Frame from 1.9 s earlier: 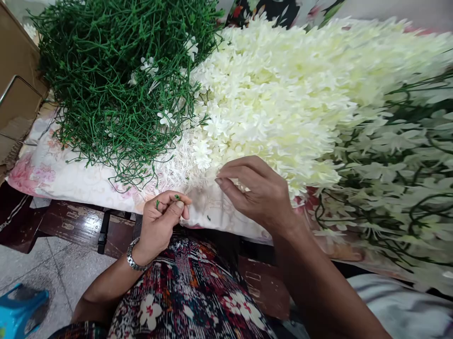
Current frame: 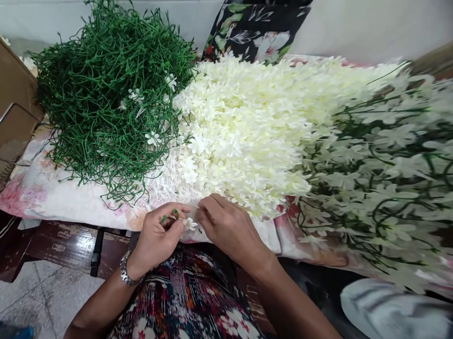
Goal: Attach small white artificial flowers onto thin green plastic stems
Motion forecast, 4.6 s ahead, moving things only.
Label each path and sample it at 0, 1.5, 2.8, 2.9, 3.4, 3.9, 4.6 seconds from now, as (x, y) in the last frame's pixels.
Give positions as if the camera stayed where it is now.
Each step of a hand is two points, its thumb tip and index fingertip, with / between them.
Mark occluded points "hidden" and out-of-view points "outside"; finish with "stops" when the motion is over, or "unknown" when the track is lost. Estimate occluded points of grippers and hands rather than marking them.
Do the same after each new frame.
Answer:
thin green plastic stem: (171, 216) (174, 213) (175, 233) (177, 234) (177, 230) (178, 233) (175, 236)
small white artificial flower: (190, 223) (196, 218) (194, 229) (194, 228) (204, 232) (200, 229) (195, 224)
left hand: (184, 220)/(187, 223) (193, 219)/(193, 218) (187, 230)/(189, 213) (188, 230)/(192, 216) (188, 229)/(197, 227) stops
right hand: (203, 210)/(203, 213) (202, 224)/(198, 218) (196, 240)/(190, 220) (197, 234)/(194, 225) (214, 232)/(211, 233) (207, 233)/(202, 233) (202, 227)/(198, 227)

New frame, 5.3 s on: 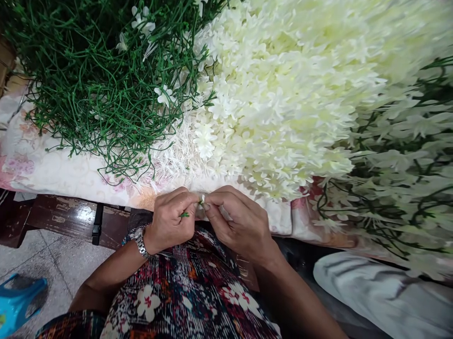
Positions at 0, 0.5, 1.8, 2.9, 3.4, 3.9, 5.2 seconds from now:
thin green plastic stem: (184, 214) (179, 209) (184, 212) (180, 205) (176, 204) (183, 206) (191, 206)
small white artificial flower: (202, 202) (208, 205) (203, 204) (209, 220) (172, 250) (177, 250) (188, 249)
left hand: (196, 204)/(203, 206) (196, 204)/(205, 206) (194, 204)/(202, 211) (186, 203)/(201, 199) (188, 196)/(197, 192) (193, 198)/(205, 198) (199, 194)/(202, 199)
right hand: (208, 206)/(205, 206) (224, 217)/(221, 208) (212, 209)/(204, 208) (222, 225)/(211, 221) (210, 193)/(210, 192) (226, 176)/(221, 180) unknown

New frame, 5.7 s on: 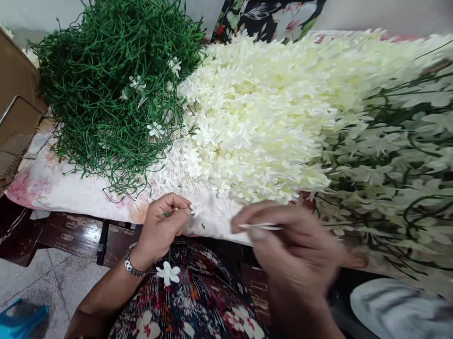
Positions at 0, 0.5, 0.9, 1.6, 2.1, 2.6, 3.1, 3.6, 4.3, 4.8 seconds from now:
thin green plastic stem: (168, 217) (168, 223) (166, 226) (172, 236) (184, 231) (187, 234) (196, 227) (197, 225) (195, 223) (195, 221)
small white artificial flower: (168, 273) (168, 278) (167, 276) (173, 268) (180, 273) (176, 279) (178, 275) (183, 265) (180, 264) (177, 266)
small white artificial flower: (195, 209) (199, 214) (199, 218) (193, 222) (209, 246) (204, 234) (209, 232) (205, 228) (203, 226) (202, 222)
thin white plastic stamen pin: (258, 227) (211, 216) (208, 221) (202, 225) hidden hidden hidden hidden hidden hidden
left hand: (191, 211)/(188, 214) (194, 216)/(193, 222) (193, 217)/(194, 218) (189, 222)/(191, 206) (190, 223)/(197, 214) (197, 229)/(200, 229) (194, 227)/(198, 229) (194, 224)/(200, 229) (192, 223)/(198, 229) (189, 220)/(193, 224)
right hand: (233, 227)/(234, 224) (206, 216)/(205, 213) (203, 222)/(203, 218) (192, 237)/(191, 208) (210, 242)/(202, 239) (209, 234)/(203, 231) (216, 234)/(207, 228) (211, 230)/(204, 228) (209, 230)/(201, 223) (223, 224)/(217, 215)

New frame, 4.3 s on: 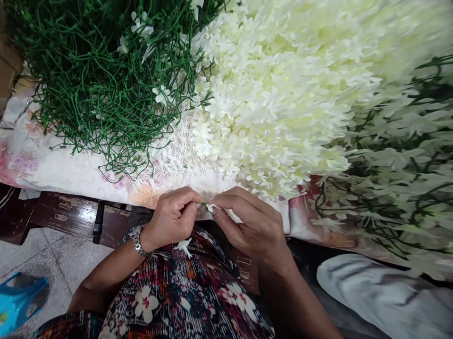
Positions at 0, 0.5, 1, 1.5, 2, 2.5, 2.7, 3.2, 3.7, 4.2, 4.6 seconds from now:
thin green plastic stem: (200, 204) (200, 202) (189, 196) (198, 200) (200, 202) stops
small white artificial flower: (183, 246) (181, 248) (174, 247) (178, 247) stops
small white artificial flower: (210, 207) (208, 203) (199, 195) (208, 200) (209, 201) (207, 203) (208, 203) (208, 204) (208, 205) (206, 204) (205, 204)
left hand: (197, 204)/(203, 210) (194, 202)/(198, 205) (186, 197)/(189, 198) (194, 201)/(197, 203) (197, 204)/(200, 207) (196, 203)/(201, 206) (196, 204)/(201, 205) (196, 204)/(202, 206) (196, 204)/(203, 208) stops
right hand: (215, 211)/(208, 205) (232, 206)/(228, 196) (213, 199)/(197, 188) (223, 204)/(223, 203) (217, 208)/(216, 204) (210, 209)/(210, 205) (212, 209)/(210, 205) (213, 209)/(211, 206) (213, 210)/(209, 210) (210, 209)/(207, 206) (208, 208)/(205, 204)

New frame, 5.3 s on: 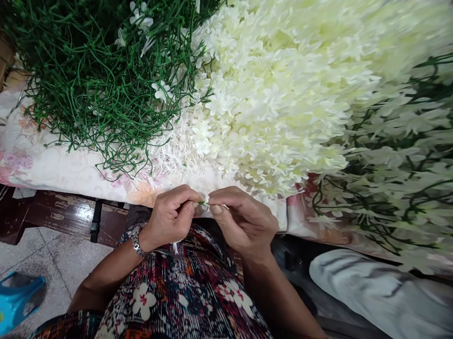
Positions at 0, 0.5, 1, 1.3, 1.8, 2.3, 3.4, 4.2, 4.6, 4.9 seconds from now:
thin green plastic stem: (201, 202) (200, 203) (202, 204) (200, 203) (200, 202) (202, 204) (197, 200) (195, 201) stops
small white artificial flower: (176, 246) (176, 245) (175, 246) (175, 245) (173, 246) (175, 245) (168, 242) (170, 243) (166, 244) (160, 247)
right hand: (214, 210)/(210, 204) (216, 209)/(208, 203) (215, 209)/(221, 195) (213, 207)/(213, 206) (213, 205)/(208, 202) (216, 205)/(210, 205) (214, 206)/(208, 204) (212, 204)/(204, 206) (218, 207)/(213, 199) (217, 212)/(210, 198)

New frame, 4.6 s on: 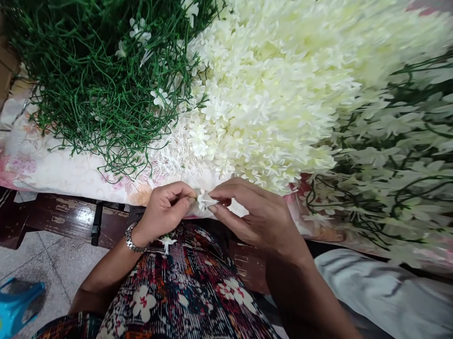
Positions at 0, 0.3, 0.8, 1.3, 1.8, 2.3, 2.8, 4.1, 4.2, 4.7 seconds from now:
thin green plastic stem: (193, 199) (191, 201) (192, 203) (196, 197) (193, 196) (193, 197) (193, 194) (175, 228) (174, 230) (194, 197)
small white artificial flower: (167, 243) (162, 245) (160, 245) (167, 243) (169, 241) (168, 240) (169, 240) (170, 256) (173, 257) (173, 247)
right hand: (217, 207)/(211, 199) (216, 210)/(208, 197) (214, 210)/(207, 207) (212, 199)/(206, 200) (208, 197)/(201, 200) (205, 198)/(200, 201) (206, 198)/(200, 200) (212, 196)/(207, 195) (211, 197)/(207, 196) (209, 198)/(204, 199)

